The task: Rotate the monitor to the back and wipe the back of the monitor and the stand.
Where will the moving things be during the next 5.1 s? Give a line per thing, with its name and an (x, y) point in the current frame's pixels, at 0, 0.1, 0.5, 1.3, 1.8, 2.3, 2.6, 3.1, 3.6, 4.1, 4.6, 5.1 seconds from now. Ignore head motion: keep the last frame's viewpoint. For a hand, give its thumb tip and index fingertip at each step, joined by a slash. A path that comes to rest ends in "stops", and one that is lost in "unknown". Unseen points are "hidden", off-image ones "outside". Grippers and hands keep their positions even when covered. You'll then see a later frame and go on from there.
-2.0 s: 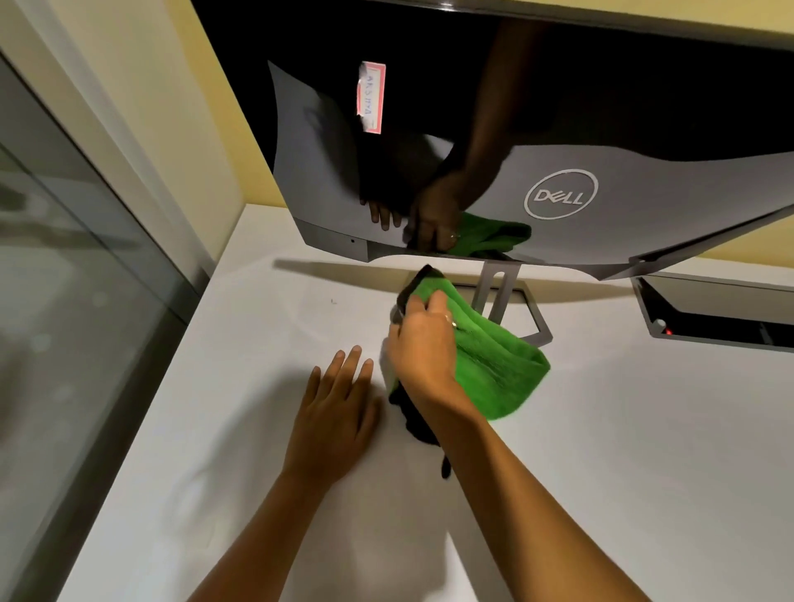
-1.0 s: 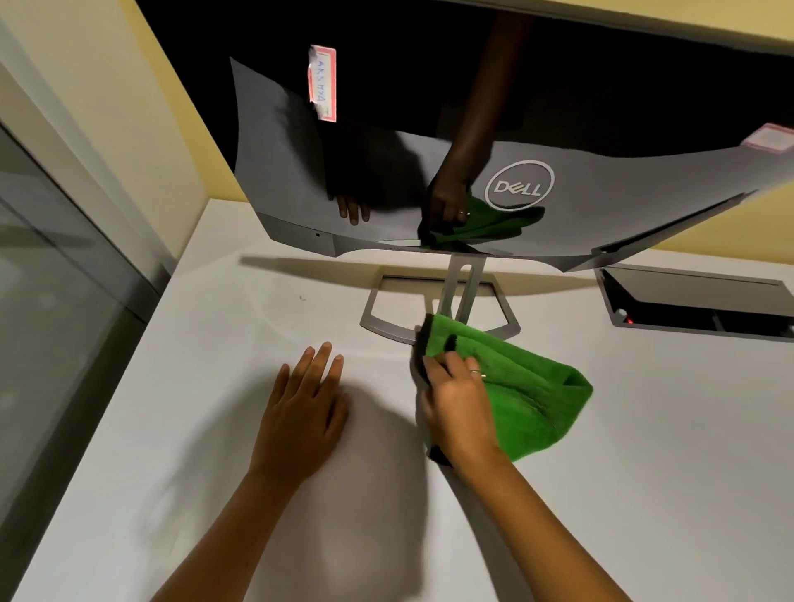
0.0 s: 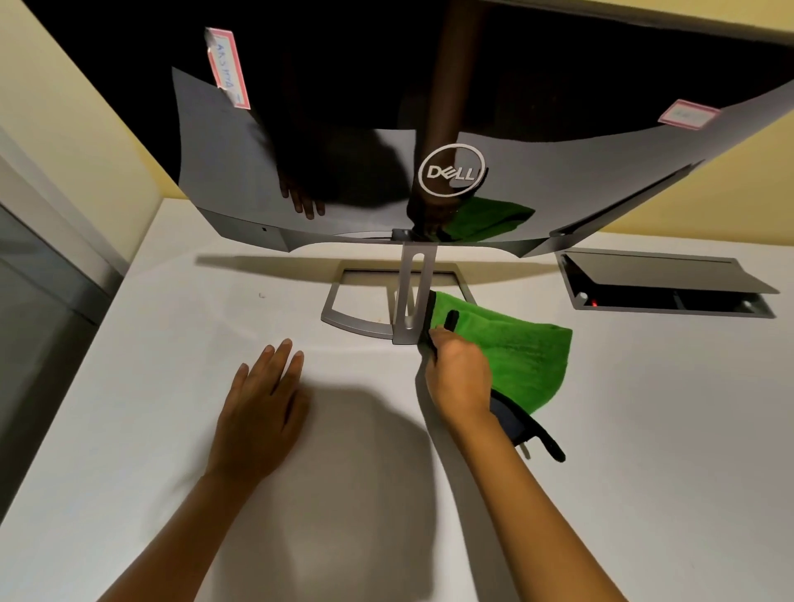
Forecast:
green and grey cloth: (499, 366) (494, 376) (471, 369) (476, 381) (456, 395) (456, 400) (439, 399) (436, 402) (433, 404) (433, 406) (434, 410) (431, 391)
right hand: (443, 348)/(433, 333) (451, 344)/(443, 321) (408, 344)/(413, 310) (412, 372)/(410, 332) (418, 339)/(438, 311) (425, 321)/(439, 329) (412, 324)/(423, 330) (411, 341)/(415, 334) (410, 345)/(413, 340) (423, 326)/(416, 321) (416, 336)/(414, 332) (416, 315)/(414, 313)

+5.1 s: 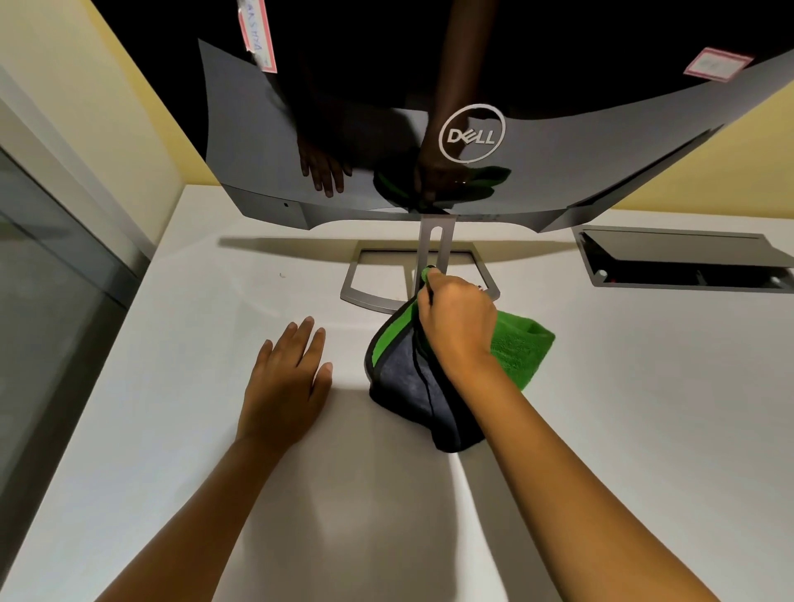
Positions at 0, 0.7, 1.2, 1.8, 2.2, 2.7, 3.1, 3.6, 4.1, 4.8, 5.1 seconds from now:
black Dell monitor: (447, 99) (447, 99) (447, 99) (447, 99) (447, 99) (447, 99) (447, 99) (447, 99) (452, 94) (456, 103) (460, 111)
green and grey cloth: (450, 364) (448, 385) (441, 321) (457, 410) (476, 401) (479, 409) (501, 384) (649, 196) outside outside (774, 92)
left hand: (322, 363)/(316, 337) (323, 362)/(316, 336) (323, 363)/(316, 337) (321, 364)/(316, 339) (319, 366)/(314, 339) (323, 360)/(319, 343) (324, 362)/(321, 341) (420, 192)/(448, 116) outside (436, 30)/outside (414, 74)/outside
right hand: (434, 289)/(432, 288) (434, 318)/(432, 316) (442, 251)/(449, 254) (434, 346)/(439, 348) (428, 335)/(453, 303) (492, 393)/(493, 352) (502, 358)/(505, 329) (612, 205)/(649, 226) (561, 3)/outside (521, 37)/(557, 7) (580, 134)/(599, 121)

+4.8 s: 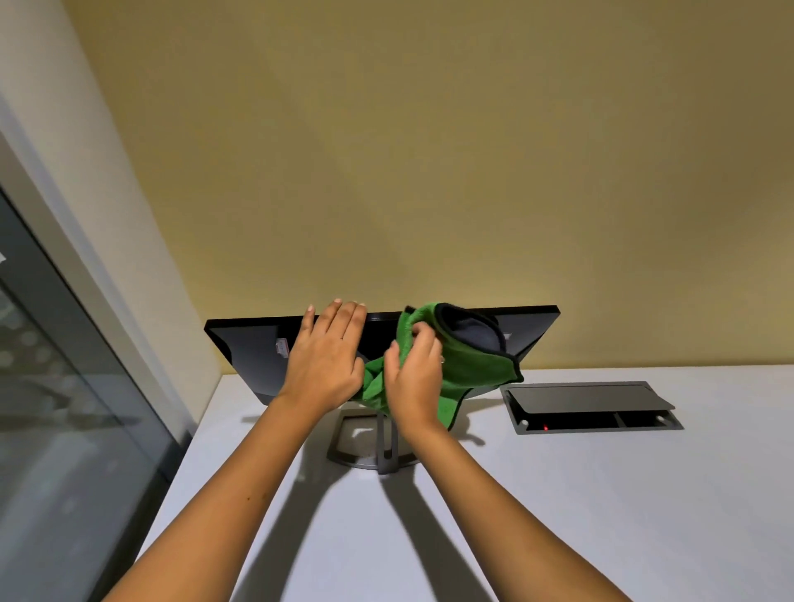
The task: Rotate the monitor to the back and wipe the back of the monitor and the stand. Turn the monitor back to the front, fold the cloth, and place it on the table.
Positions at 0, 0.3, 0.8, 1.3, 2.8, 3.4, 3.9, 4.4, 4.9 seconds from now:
black Dell monitor: (382, 351) (385, 354) (383, 355) (383, 356) (379, 357) (382, 355) (362, 375) (363, 377) (370, 398)
green and grey cloth: (447, 360) (464, 388) (435, 392) (442, 474) (526, 563) stops
left hand: (354, 357)/(356, 314) (348, 367)/(354, 313) (351, 359)/(359, 304) (341, 368)/(355, 314) (351, 359)/(355, 313) (339, 318)/(331, 316) (349, 341)/(332, 347) (348, 361)/(338, 354) (367, 388)/(356, 373)
right hand: (395, 345)/(412, 328) (439, 372)/(448, 363) (402, 383)/(407, 372) (452, 431)/(464, 429) (486, 330)/(476, 320) (472, 316)/(459, 300) (455, 294)/(436, 291) (418, 297)/(469, 284) (431, 315)/(433, 326)

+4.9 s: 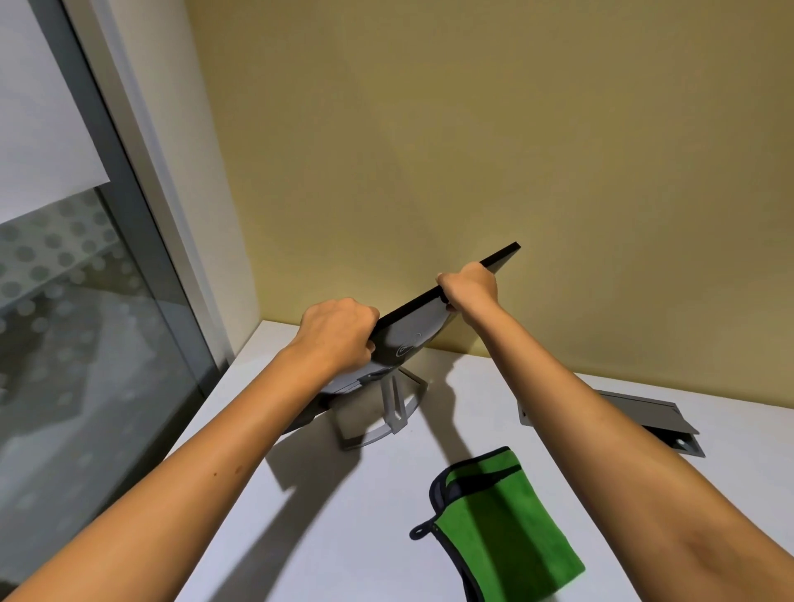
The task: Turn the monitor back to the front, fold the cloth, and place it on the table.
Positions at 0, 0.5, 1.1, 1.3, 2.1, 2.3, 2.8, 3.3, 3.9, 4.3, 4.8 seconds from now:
black Dell monitor: (378, 351) (364, 363) (342, 369) (348, 386) (371, 393) (377, 390) (385, 375) (374, 357) (367, 355) (376, 348) (410, 317)
left hand: (371, 332)/(364, 319) (366, 346)/(363, 339) (349, 342)/(330, 344) (372, 345)/(342, 354) (362, 283)/(401, 268) (380, 281)/(399, 278) (381, 290)/(382, 281) (374, 280)/(367, 275) (356, 268)/(357, 271) (361, 257)/(361, 262) (395, 241)/(393, 248)
right hand: (444, 283)/(445, 294) (431, 284)/(432, 291) (393, 284)/(397, 286) (389, 280)/(396, 280) (389, 336)/(388, 325) (405, 342)/(392, 343) (434, 333)/(410, 297) (446, 315)/(441, 304) (473, 297)/(473, 290) (479, 288)/(478, 284) (505, 267)/(502, 265)

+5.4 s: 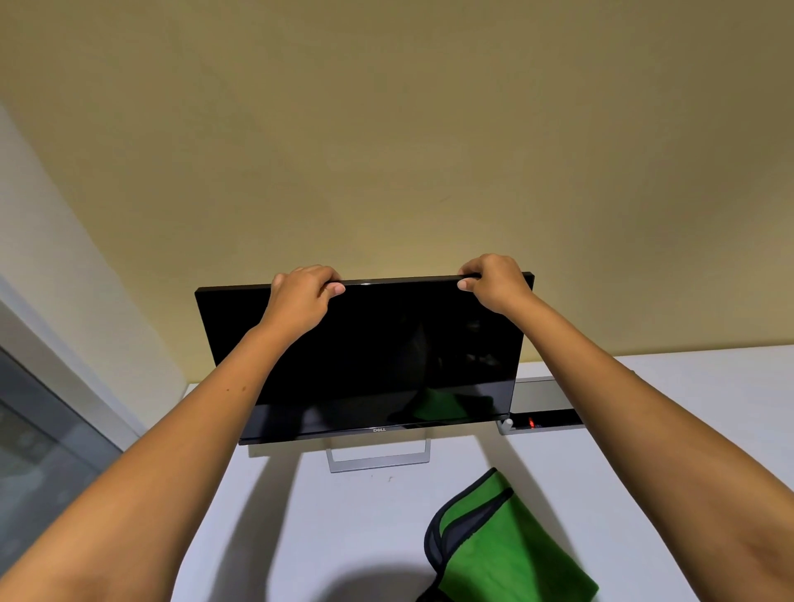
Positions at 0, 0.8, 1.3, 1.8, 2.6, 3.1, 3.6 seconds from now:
green and grey cloth: (505, 549) (505, 549) (505, 574) (514, 571) (498, 567) (523, 523) (520, 513)
left hand: (338, 278)/(337, 283) (373, 379)/(394, 354) (472, 567)/(457, 538) (475, 543)/(466, 524) (444, 524)/(431, 517) (472, 480)/(463, 465) (531, 552)/(503, 521)
right hand: (459, 283)/(456, 279) (512, 374)/(498, 356) (512, 535)/(511, 500) (534, 515)/(523, 516) (505, 510)/(511, 507) (551, 478)/(553, 478) (537, 522)/(542, 497)

